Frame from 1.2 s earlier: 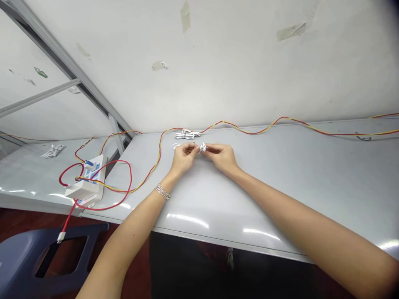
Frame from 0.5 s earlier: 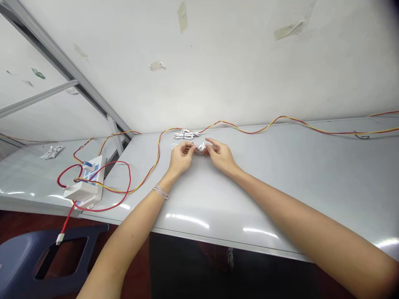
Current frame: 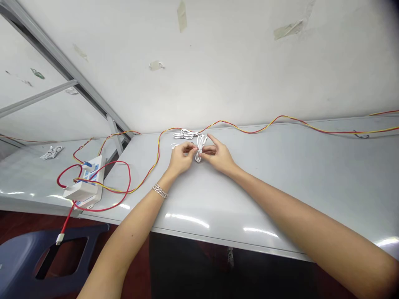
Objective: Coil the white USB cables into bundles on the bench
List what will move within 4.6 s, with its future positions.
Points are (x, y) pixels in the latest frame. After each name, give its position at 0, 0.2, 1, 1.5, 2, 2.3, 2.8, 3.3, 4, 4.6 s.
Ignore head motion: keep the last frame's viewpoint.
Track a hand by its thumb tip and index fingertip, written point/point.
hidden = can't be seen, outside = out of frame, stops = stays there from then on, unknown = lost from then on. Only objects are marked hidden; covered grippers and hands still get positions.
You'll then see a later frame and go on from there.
white USB cable bundle: (200, 147) (202, 147) (207, 142) (213, 140) stops
white USB cable bundle: (174, 146) (174, 146) (191, 139) (203, 143) (201, 144) (200, 145) stops
left hand: (198, 148)/(197, 150) (198, 147)/(197, 148) (189, 146)/(188, 145) (201, 149)/(199, 149) (199, 149)/(198, 153) (197, 151)/(198, 155) (199, 150)/(198, 146) (196, 150)/(197, 150) (198, 150)/(196, 153) (195, 150)/(195, 152)
right hand: (199, 155)/(206, 134) (201, 153)/(205, 135) (207, 149)/(209, 142) (200, 151)/(197, 149) (199, 154)/(198, 152) (199, 154)/(199, 153) (199, 151)/(198, 153) (199, 151)/(198, 152) (201, 152)/(199, 147) (200, 151)/(195, 150)

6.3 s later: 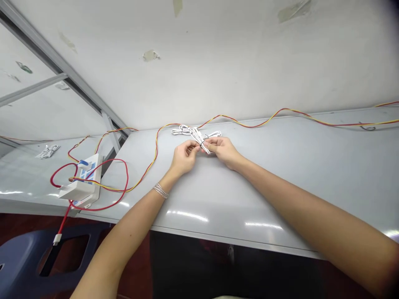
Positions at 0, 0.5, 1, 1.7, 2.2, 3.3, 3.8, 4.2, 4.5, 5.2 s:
white USB cable bundle: (200, 141) (202, 142) (200, 142) (200, 144) (193, 152) (199, 144) (198, 145) stops
black twist tie: (201, 144) (201, 146) (201, 146) (196, 143) (185, 137) hidden hidden hidden hidden hidden
left hand: (198, 148)/(200, 149) (201, 150)/(201, 151) (199, 151)/(201, 152) (196, 145)/(196, 147) (178, 136)/(179, 137) (200, 145)/(199, 144) (202, 147)/(197, 157) (202, 148)/(198, 155) (201, 148)/(199, 154) (204, 148)/(202, 151)
right hand: (201, 145)/(203, 150) (203, 144)/(205, 147) (199, 144)/(205, 148) (201, 146)/(205, 148) (197, 152)/(196, 153) (202, 148)/(198, 147) (203, 148)/(199, 149) (200, 148)/(202, 148) (199, 149)/(204, 143) (201, 148)/(202, 141)

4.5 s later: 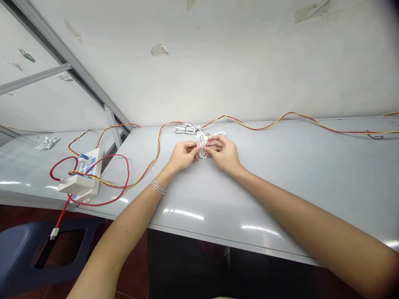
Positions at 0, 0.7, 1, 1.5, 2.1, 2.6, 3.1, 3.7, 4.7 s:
white USB cable bundle: (201, 145) (204, 146) (203, 146) (203, 147) (203, 149) (202, 149) (202, 150) (190, 139) (197, 142)
left hand: (205, 147)/(201, 154) (207, 147)/(205, 150) (206, 147)/(203, 150) (207, 149)/(203, 157) (207, 150)/(205, 155) (208, 150)/(204, 153) (208, 152)/(203, 159) (194, 135)/(191, 143) (200, 144)/(193, 151)
right hand: (203, 148)/(207, 142) (204, 148)/(206, 140) (203, 147)/(208, 141) (201, 149)/(208, 143) (203, 147)/(201, 148) (203, 147)/(201, 151) (203, 148)/(199, 147) (202, 155)/(195, 146) (203, 157)/(199, 157)

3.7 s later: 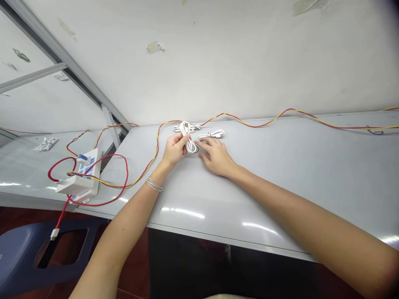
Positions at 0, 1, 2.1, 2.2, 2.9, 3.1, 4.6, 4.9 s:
white USB cable bundle: (188, 138) (195, 141) (193, 142) (193, 142) (194, 142) (192, 141) (198, 141) (199, 142)
black twist tie: (197, 149) (200, 153) (201, 141) (200, 142) (199, 142) (199, 142) (199, 146) (201, 147)
left hand: (192, 134)/(190, 142) (199, 143)/(192, 150) (197, 140)/(196, 146) (197, 140)/(196, 146) (200, 142)/(194, 146) (200, 142)/(193, 146) (201, 143)/(203, 149) (203, 145)/(209, 145)
right hand: (201, 154)/(194, 144) (202, 156)/(198, 156) (205, 145)/(205, 145) (203, 144)/(205, 146) (203, 143)/(201, 146) (203, 143)/(200, 146) (200, 144)/(202, 149) (200, 146)/(202, 152)

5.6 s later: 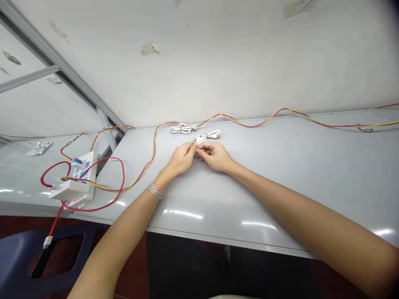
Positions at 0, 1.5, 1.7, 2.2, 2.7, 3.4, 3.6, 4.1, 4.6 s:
white USB cable bundle: (198, 142) (196, 142) (196, 143) (202, 159) (196, 156) (194, 154) (193, 154) (197, 149) (198, 151)
left hand: (196, 143)/(198, 153) (196, 139)/(194, 143) (196, 140)/(194, 145) (199, 156)/(201, 157) (200, 157)/(198, 152) (199, 153)/(199, 151) (200, 151)/(198, 150) (198, 149)/(196, 148) (197, 152)/(195, 152)
right hand: (195, 151)/(194, 155) (197, 147)/(194, 149) (198, 147)/(195, 148) (197, 154)/(200, 156) (197, 154)/(197, 145) (200, 150)/(195, 144) (201, 150)/(196, 141) (198, 151)/(196, 141) (199, 152)/(194, 148)

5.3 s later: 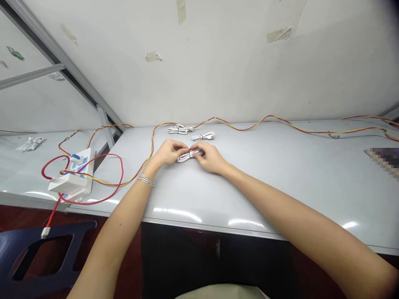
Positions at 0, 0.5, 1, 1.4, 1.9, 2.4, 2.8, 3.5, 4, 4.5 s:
left hand: (189, 150)/(190, 152) (189, 150)/(190, 153) (190, 150)/(190, 152) (191, 151)/(191, 153) (192, 152)/(190, 156) (191, 155)/(189, 156) (191, 160)/(191, 157) (195, 155)/(188, 153) (193, 153)/(187, 147) (194, 153)/(195, 145)

